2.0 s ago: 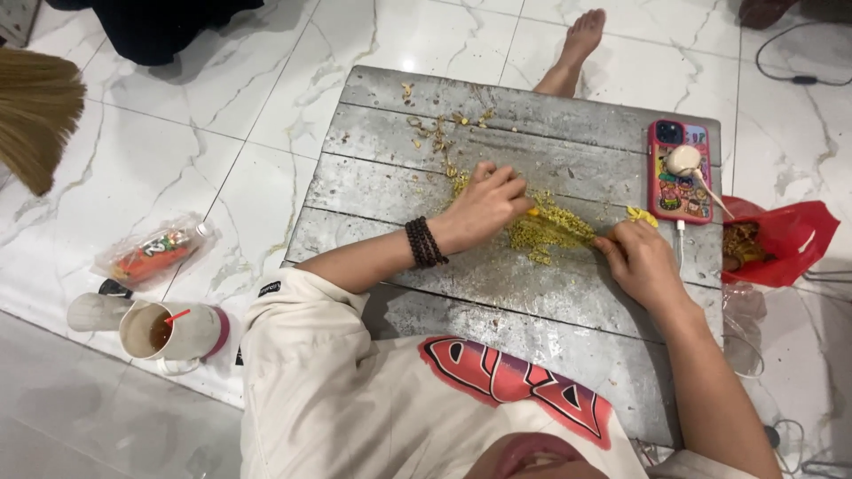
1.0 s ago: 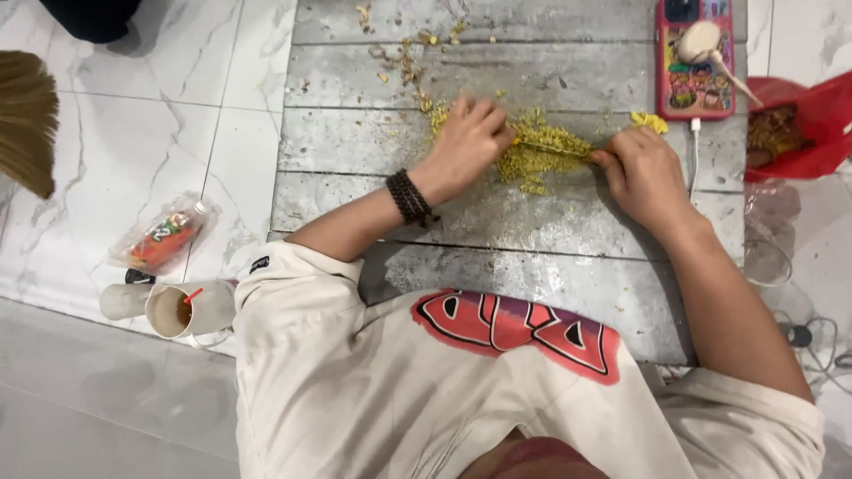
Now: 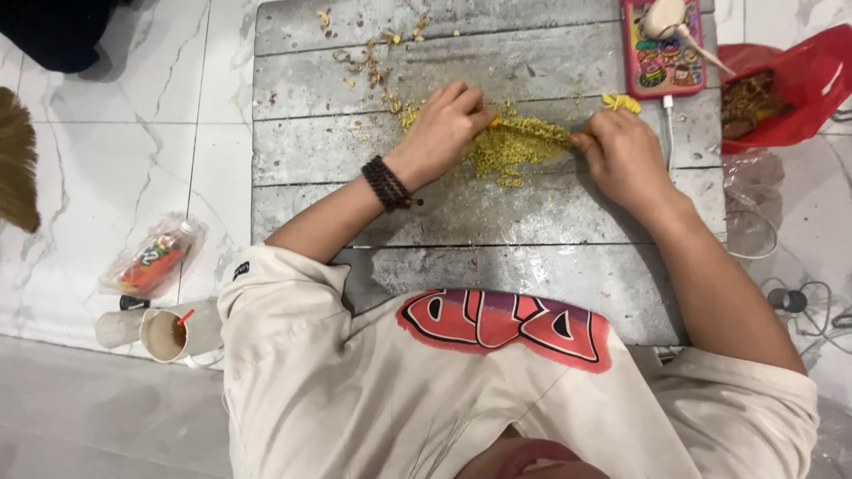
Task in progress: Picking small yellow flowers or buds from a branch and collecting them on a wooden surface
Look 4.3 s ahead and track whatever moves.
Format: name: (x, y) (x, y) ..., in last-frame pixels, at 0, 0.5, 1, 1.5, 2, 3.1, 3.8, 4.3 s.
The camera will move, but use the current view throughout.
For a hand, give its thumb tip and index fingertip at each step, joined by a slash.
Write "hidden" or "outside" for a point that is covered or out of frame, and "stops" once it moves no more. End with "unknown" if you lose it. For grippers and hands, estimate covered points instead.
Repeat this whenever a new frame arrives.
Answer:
small knife with yellow handle: (514, 126) (514, 128) (515, 128) (512, 127) (486, 119) (467, 200) (499, 168) (481, 173)
left hand: (480, 121)/(492, 112) (486, 120)/(490, 110) (487, 122)/(491, 111) (484, 129)/(491, 108) (455, 122)/(460, 109) (431, 201)/(435, 196) (474, 165)/(467, 158) (519, 168)/(505, 171)
right hand: (576, 138)/(589, 147) (574, 141)/(589, 146) (575, 144)/(590, 150) (578, 145)/(587, 145) (595, 123)/(607, 143) (599, 142)/(598, 138) (564, 166)/(565, 155) (570, 171)/(570, 160)

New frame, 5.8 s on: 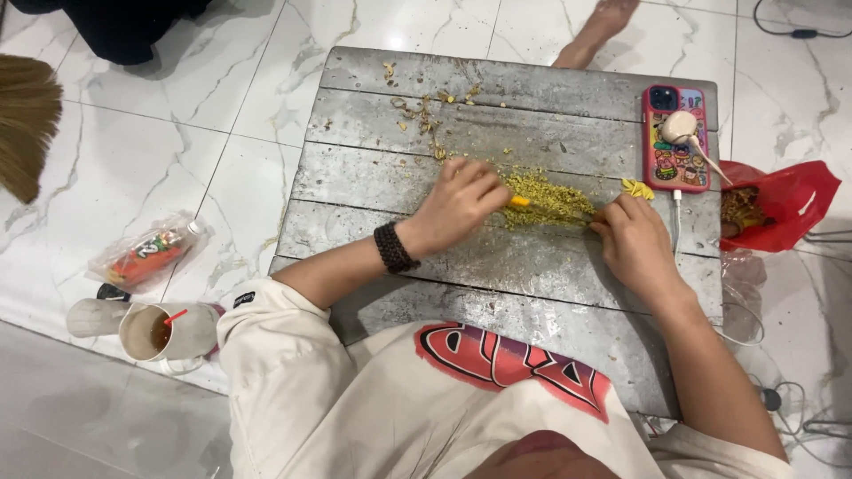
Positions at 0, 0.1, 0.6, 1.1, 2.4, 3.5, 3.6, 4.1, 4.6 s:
left hand: (496, 190)/(503, 196) (493, 203)/(498, 206) (487, 199)/(498, 199) (497, 188)/(507, 187) (497, 179)/(496, 180) (488, 184)/(490, 187) (492, 177)/(499, 178) (497, 178)/(501, 179) (500, 174)/(507, 173)
right hand: (589, 228)/(606, 223) (592, 225)/(607, 222) (596, 209)/(604, 188) (595, 208)/(594, 178) (586, 212)/(596, 174) (586, 206)/(593, 170) (582, 209)/(589, 174) (585, 210)/(592, 174) (589, 204)/(601, 169)

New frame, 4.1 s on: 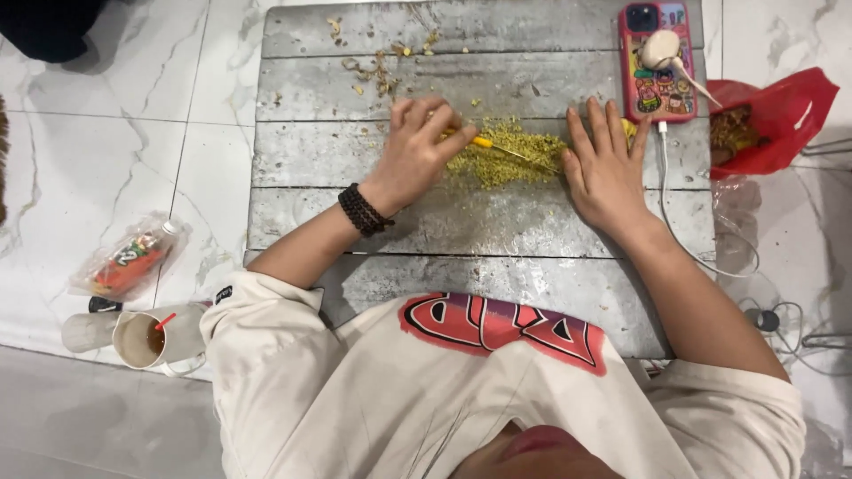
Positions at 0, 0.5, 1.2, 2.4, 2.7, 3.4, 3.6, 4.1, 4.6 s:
small knife with yellow handle: (501, 149) (502, 145) (502, 152) (497, 163) (500, 164) (499, 168) (495, 173) (490, 163) (493, 170)
left hand: (465, 132)/(471, 133) (469, 127)/(477, 125) (468, 142)/(475, 134) (455, 161)/(468, 149) (464, 157)/(472, 149) (470, 172)/(471, 160) (454, 183)/(461, 161) (451, 164)/(456, 148) (452, 177)/(459, 161)

